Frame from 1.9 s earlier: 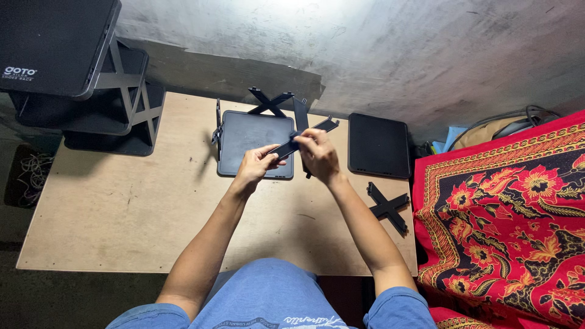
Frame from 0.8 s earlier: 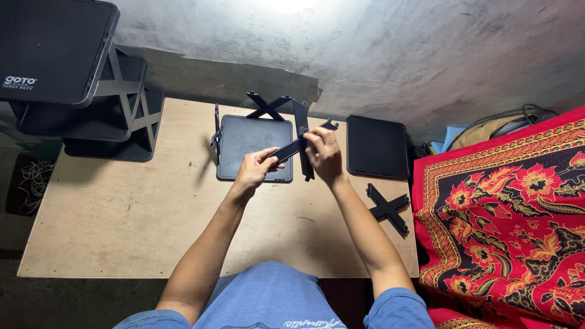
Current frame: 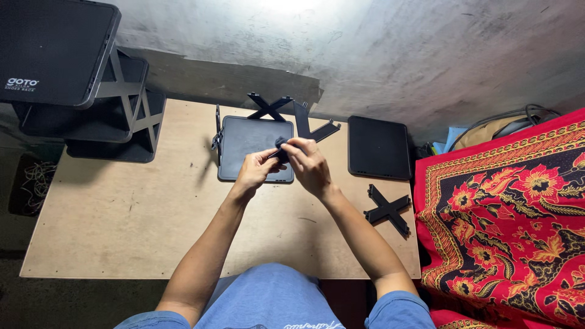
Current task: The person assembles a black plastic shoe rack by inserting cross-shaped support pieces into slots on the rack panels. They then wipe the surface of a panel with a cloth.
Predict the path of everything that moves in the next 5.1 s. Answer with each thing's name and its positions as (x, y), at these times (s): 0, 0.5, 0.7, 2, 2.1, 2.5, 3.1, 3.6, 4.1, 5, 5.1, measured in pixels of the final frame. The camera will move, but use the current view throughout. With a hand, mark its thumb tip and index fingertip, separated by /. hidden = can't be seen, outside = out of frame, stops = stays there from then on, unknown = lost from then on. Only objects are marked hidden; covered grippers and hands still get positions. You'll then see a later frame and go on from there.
black cross-shaped support piece: (304, 141) (304, 142) (303, 142) (316, 129) (318, 130) (313, 139) (297, 138) (297, 141) (281, 124) (287, 128) (283, 122)
small dark cloth: (282, 145) (333, 121) (339, 114) (328, 136) (330, 138) (319, 122) (342, 122) (294, 122) (304, 157) (293, 147) (293, 157)
left hand: (278, 157)/(284, 150) (276, 158)/(281, 150) (275, 157)/(281, 150) (301, 161)/(305, 147) (302, 163)/(307, 148) (298, 169)/(290, 135) (285, 160)/(279, 144) (284, 163)/(281, 144) (269, 146)/(263, 128) (275, 146)/(270, 129) (270, 144)/(266, 126)
right hand: (291, 152)/(286, 144) (336, 126)/(335, 118) (342, 121)/(341, 110) (319, 129)/(328, 117) (321, 128)/(329, 117) (321, 135)/(322, 125) (345, 124)/(345, 116) (296, 130)/(294, 117) (301, 160)/(294, 150) (293, 154)/(288, 147) (295, 164)/(288, 156)

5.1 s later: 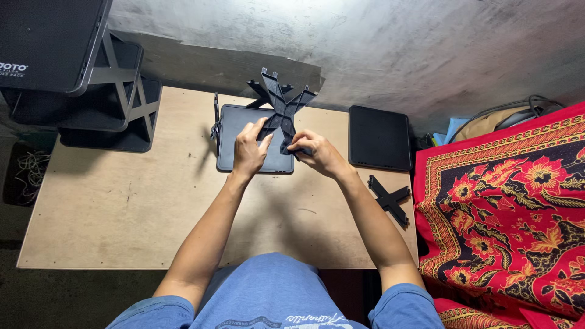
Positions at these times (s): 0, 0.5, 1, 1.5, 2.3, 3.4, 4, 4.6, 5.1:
black cross-shaped support piece: (284, 113) (297, 130) (298, 132) (287, 116) (290, 124) (294, 128) (287, 118) (292, 128) (281, 110)
small dark cloth: (294, 149) (310, 101) (298, 113) (301, 154) (295, 128) (293, 116) (310, 135) (293, 110) (300, 139)
left hand: (271, 136)/(266, 117) (283, 150)/(280, 132) (285, 152)/(283, 135) (275, 137)/(271, 120) (279, 143)/(276, 125) (281, 146)/(279, 130) (274, 138)/(270, 120) (283, 146)/(279, 128) (270, 131)/(265, 113)
right hand: (296, 156)/(289, 148) (306, 113)/(306, 89) (297, 126)/(295, 112) (303, 162)/(299, 149) (301, 136)/(288, 122) (297, 126)/(289, 113) (309, 140)/(301, 129) (290, 115)/(289, 110) (297, 141)/(295, 136)

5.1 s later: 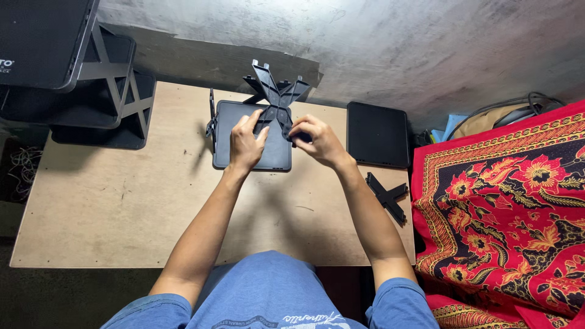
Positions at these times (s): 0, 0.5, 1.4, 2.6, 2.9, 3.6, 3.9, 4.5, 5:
black cross-shaped support piece: (278, 107) (298, 129) (294, 121) (285, 110) (291, 115) (282, 138) (284, 135) (274, 121) (286, 137)
small dark cloth: (297, 136) (292, 87) (303, 94) (316, 124) (316, 129) (316, 113) (294, 103) (280, 154) (299, 103)
left hand: (267, 128)/(261, 109) (285, 148)/(283, 130) (281, 139)/(277, 120) (280, 136)/(269, 118) (291, 143)/(275, 126) (258, 112)/(263, 113) (265, 112)/(270, 111) (247, 101)/(252, 101) (266, 112)/(271, 112)
right hand: (294, 139)/(292, 133) (291, 94)/(291, 86) (300, 103)/(300, 90) (310, 127)/(310, 115) (304, 131)/(307, 120) (321, 113)/(317, 102) (295, 112)/(294, 101) (280, 157)/(273, 148) (294, 115)/(295, 96)

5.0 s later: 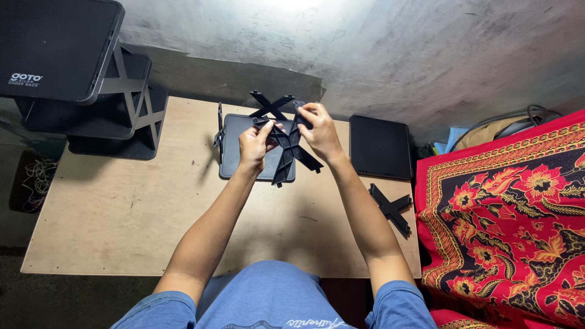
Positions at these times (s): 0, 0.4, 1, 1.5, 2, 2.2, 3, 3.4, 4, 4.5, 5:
black cross-shaped support piece: (290, 146) (281, 133) (293, 145) (281, 130) (288, 141) (291, 145) (280, 133) (290, 145) (279, 134) (290, 147) (284, 137)
small dark cloth: (302, 114) (281, 162) (308, 115) (280, 163) (304, 118) (304, 116) (295, 147) (301, 117) (277, 172) (308, 115) (284, 155)
left hand: (270, 123)/(275, 123) (258, 111)/(263, 113) (273, 122)/(278, 122) (257, 109)/(262, 111) (267, 117)/(273, 117) (273, 122)/(277, 122) (258, 112)/(264, 115) (271, 122)/(276, 121) (255, 113)/(259, 115) (269, 124)/(273, 124) (261, 117)/(266, 119)
right hand: (297, 125)/(298, 107) (278, 169)/(275, 156) (301, 122)/(305, 106) (276, 172)/(275, 162) (303, 124)/(303, 111) (299, 125)/(301, 110) (289, 153)/(284, 141) (297, 123)/(299, 107) (274, 180)/(269, 169) (304, 121)/(306, 107) (279, 160)/(280, 148)

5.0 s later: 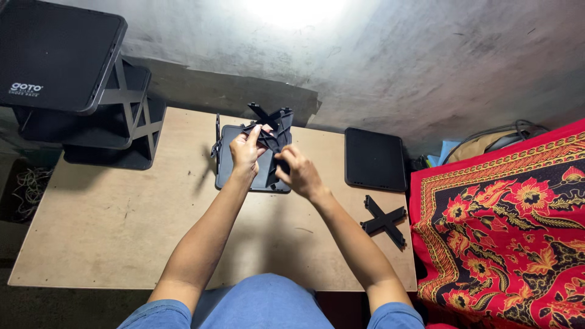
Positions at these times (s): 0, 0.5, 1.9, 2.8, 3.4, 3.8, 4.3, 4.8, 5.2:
black cross-shaped support piece: (281, 146) (278, 146) (287, 156) (276, 162) (276, 191) (278, 188) (278, 164) (273, 175) (274, 180)
small dark cloth: (282, 164) (290, 159) (302, 126) (291, 181) (307, 169) (316, 177) stops
left hand: (258, 126)/(263, 128) (256, 128)/(261, 130) (267, 133)/(272, 132) (251, 144)/(255, 146) (253, 175)/(257, 178) (259, 169)/(262, 172) (249, 165)/(247, 153) (258, 181)/(262, 175) (256, 185)/(261, 182)
right hand: (276, 169)/(277, 157) (284, 165)/(281, 153) (297, 133)/(299, 118) (287, 187)/(281, 176) (307, 176)/(307, 165) (290, 180)/(287, 163) (286, 171)/(288, 170) (283, 182)/(283, 180) (282, 186)/(281, 183)

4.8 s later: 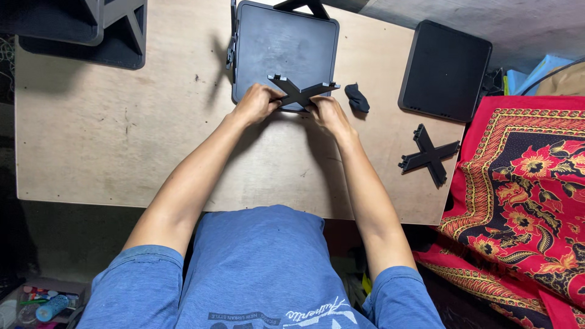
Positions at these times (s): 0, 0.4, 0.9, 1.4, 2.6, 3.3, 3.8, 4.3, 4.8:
black cross-shaped support piece: (299, 96) (298, 101) (297, 112) (297, 108) (203, 13) (177, 14) (185, 12) stops
black rack panel with attached cross supports: (285, 57) (285, 57) (285, 57) (285, 57) outside (146, 10) (140, 19) stops
black square rack panel: (445, 71) (445, 71) (445, 71) (445, 71) (445, 71) (445, 71) (445, 71) (445, 71) (426, 77)
left hand: (279, 102)/(284, 94) (275, 107)/(281, 102) (273, 110)/(275, 111) (278, 112)/(270, 94) (146, 6)/outside outside (345, 88)/(342, 50) (406, 106)/(404, 81) (405, 88)/(397, 65)
right hand: (310, 107)/(310, 103) (307, 111)/(306, 107) (304, 116)/(302, 109) (303, 117)/(302, 111) (239, 68)/(262, 41) (223, 61)/(236, 39) (381, 97)/(394, 86) (447, 110)/(462, 103) (440, 101)/(465, 99)

